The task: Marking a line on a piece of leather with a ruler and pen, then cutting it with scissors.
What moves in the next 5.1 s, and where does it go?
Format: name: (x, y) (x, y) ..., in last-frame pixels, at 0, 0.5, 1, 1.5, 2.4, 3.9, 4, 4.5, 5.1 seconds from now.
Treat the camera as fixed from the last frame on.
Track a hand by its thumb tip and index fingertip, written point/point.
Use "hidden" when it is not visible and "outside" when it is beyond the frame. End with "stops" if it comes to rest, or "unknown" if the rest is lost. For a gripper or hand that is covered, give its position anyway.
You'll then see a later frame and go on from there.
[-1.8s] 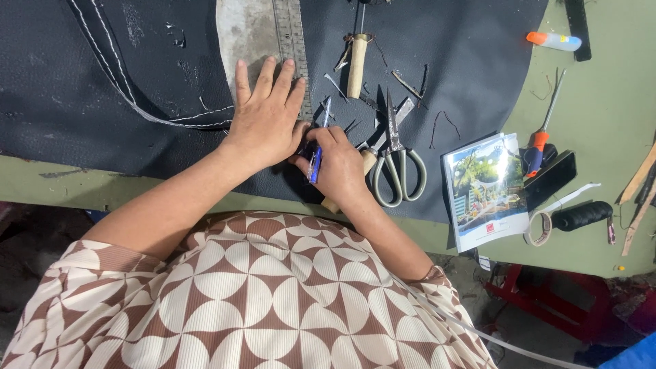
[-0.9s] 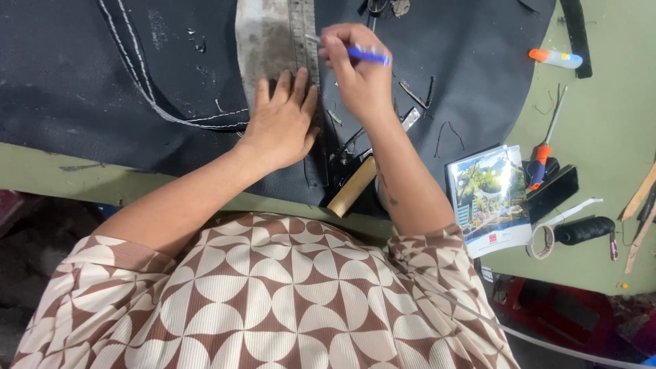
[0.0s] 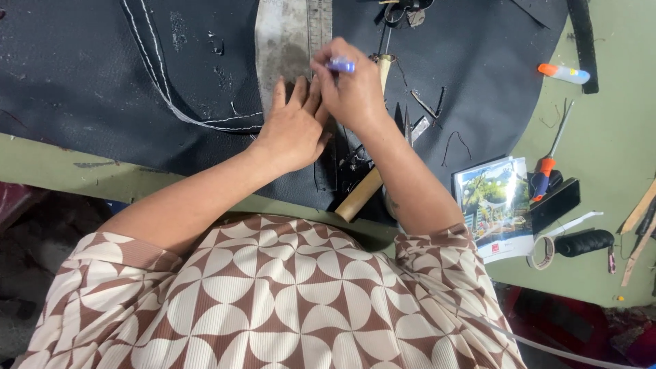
clear ruler: (321, 41) (321, 41) (321, 41) (321, 41) (326, 74) (328, 78) (327, 78) (329, 79) (331, 83)
blue pen: (336, 66) (324, 13) (353, 66) (388, 136) (356, 120) (354, 127) (353, 135) (372, 156) (476, 172)
left hand: (328, 136)/(330, 91) (329, 135)/(328, 90) (330, 137)/(330, 92) (315, 123)/(333, 91) (295, 50)/(318, 59) (320, 90)/(317, 62) (320, 91)/(317, 62) (321, 90)/(318, 62) (315, 83)/(316, 57)
right hand: (318, 62)/(323, 62) outside/(317, 2) (320, 69)/(325, 71) (358, 129)/(354, 112) (332, 109)/(331, 97) (324, 118)/(322, 111) (323, 128)/(323, 121) (329, 141)/(328, 138) (397, 165)/(408, 149)

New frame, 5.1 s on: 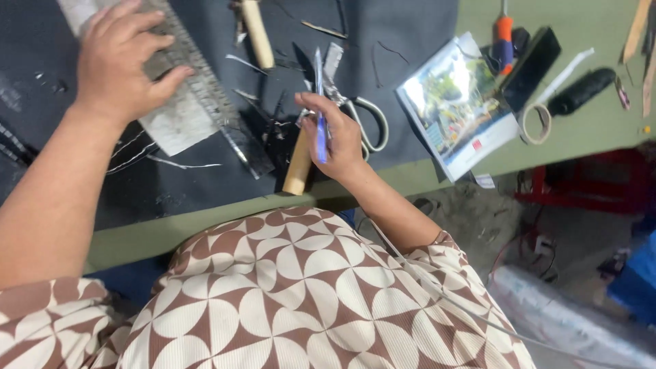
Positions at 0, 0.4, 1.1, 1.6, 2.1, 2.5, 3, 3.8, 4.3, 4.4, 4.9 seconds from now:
grey leather piece: (154, 72) (154, 72) (154, 72) (127, 37) (62, 61) outside outside outside stops
clear ruler: (197, 74) (197, 74) (197, 74) (175, 34) (170, 22) (195, 64) (195, 64) (195, 64) (195, 64) (195, 64) (136, 35)
blue pen: (320, 108) (359, 83) (382, 59) (422, 55) stops
metal scissors: (351, 111) (351, 111) (351, 111) (351, 111) (351, 111) (351, 111) (340, 93) (376, 70) (379, 77) stops
wooden-handled awl tool: (255, 28) (255, 28) (255, 28) (255, 28) (255, 28) (255, 28) (255, 28) (212, 70) (203, 10) outside outside
left hand: (189, 71)/(170, 41) (186, 67)/(169, 42) (125, 105)/(95, 87) (170, 74)/(152, 57) (83, 108)/(65, 70) outside unknown
right hand: (309, 118)/(305, 97) (332, 104)/(350, 71) (375, 81)/(375, 56) (233, 178)/(230, 120) (258, 141)/(237, 106) (296, 103)/(301, 66) (341, 95)/(342, 73) (346, 48)/(361, 27) (259, 15)/outside outside (236, 124)/(220, 74)

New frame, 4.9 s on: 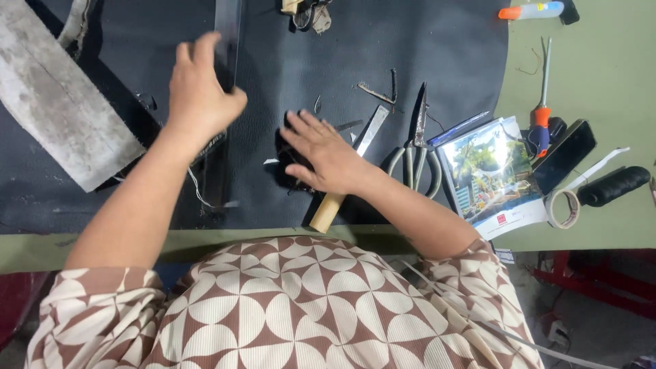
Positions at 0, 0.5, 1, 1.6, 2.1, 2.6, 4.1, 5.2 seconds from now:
grey leather piece: (56, 97) (56, 97) (56, 97) (56, 97) (56, 97) (56, 97) (56, 97) (26, 98)
clear ruler: (226, 77) (196, 59) (195, 65) stops
wooden-handled flat chisel: (354, 162) (354, 162) (362, 176) (376, 184) (378, 170) stops
bunch of leather and thread scraps: (313, 149) (325, 149) (316, 162) (352, 142) (357, 146) (364, 135) hidden hidden
left hand: (238, 90)/(218, 35) (206, 46)/(193, 30) (258, 190)/(243, 150) (352, 156)/(362, 112) (360, 173)/(359, 128) (360, 150)/(353, 137) outside (85, 117)/outside
right hand: (286, 161)/(283, 117) (269, 199)/(277, 142) (314, 240)/(333, 225) (356, 227)/(369, 201) (379, 209)/(380, 197) (372, 202)/(380, 191) (288, 186)/(287, 159) (312, 176)/(308, 172)

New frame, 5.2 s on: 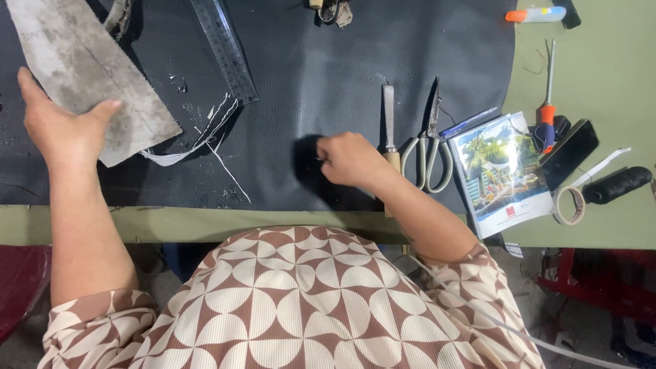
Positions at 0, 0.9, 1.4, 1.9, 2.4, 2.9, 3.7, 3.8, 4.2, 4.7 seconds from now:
grey leather piece: (82, 67) (141, 50) (236, 103) (256, 109) (234, 69) (265, 79) (252, 47) (262, 53) (285, 51) (290, 51)
metal scissors: (429, 138) (429, 138) (429, 138) (429, 138) (428, 133) (429, 137) (365, 189) (360, 194) (353, 187) (355, 183)
left hand: (117, 102)/(17, 74) (107, 50)/(83, 13) (234, 147)/(226, 122) (272, 156)/(265, 144) (249, 93)/(238, 84) (283, 114)/(269, 97) (220, 29)/(201, 5) (231, 34)/(216, 13) (263, 53)/(260, 32) (271, 56)/(269, 33)
right hand: (329, 162)/(325, 159) (321, 162)/(317, 161) (301, 163)/(300, 149) (304, 167)/(302, 156) (405, 166)/(425, 155) (416, 177)/(438, 164) (386, 249)/(340, 187) (383, 249)/(336, 187) (379, 247)/(329, 185) (383, 245)/(329, 184)

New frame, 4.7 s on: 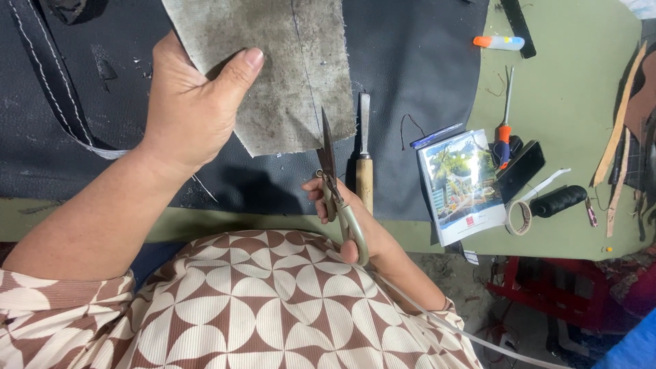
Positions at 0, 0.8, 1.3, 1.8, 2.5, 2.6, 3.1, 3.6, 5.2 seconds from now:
grey leather piece: (277, 46) (280, 49) (285, 47) (284, 47) (240, 55) (224, 54) (228, 62) (255, 64) hidden
metal scissors: (332, 188) (335, 189) (337, 189) (336, 191) (325, 198) (325, 199) (327, 195) (333, 200) (320, 188)
left hand: (257, 48)/(256, 24) (267, 56)/(267, 32) (271, 58)/(272, 36) (270, 61)/(271, 38) outside outside (162, 14)/outside (157, 68)/(146, 50) unknown
right hand: (359, 251)/(305, 186) (370, 254)/(322, 218) (363, 240)/(327, 222) (349, 229)/(330, 224) (315, 233)/(323, 223) (316, 234)/(323, 223) (336, 250)/(314, 209) (358, 258)/(309, 203) (313, 215)/(310, 212)

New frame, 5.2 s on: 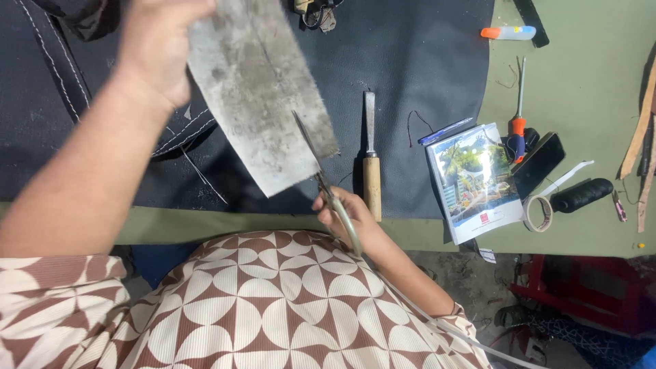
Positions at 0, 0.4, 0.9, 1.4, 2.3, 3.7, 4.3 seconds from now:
grey leather piece: hidden (242, 73) (248, 70) (259, 67) (280, 88) (284, 87) (273, 87)
metal scissors: (325, 187) (313, 188) (315, 189) (323, 196) (332, 188) (342, 199) (339, 199)
right hand: (319, 214)/(317, 212) (308, 220)/(305, 204) (310, 233)/(306, 201) (341, 247)/(303, 198) (360, 236)/(313, 198) (350, 230)/(333, 221) (330, 224)/(333, 224)

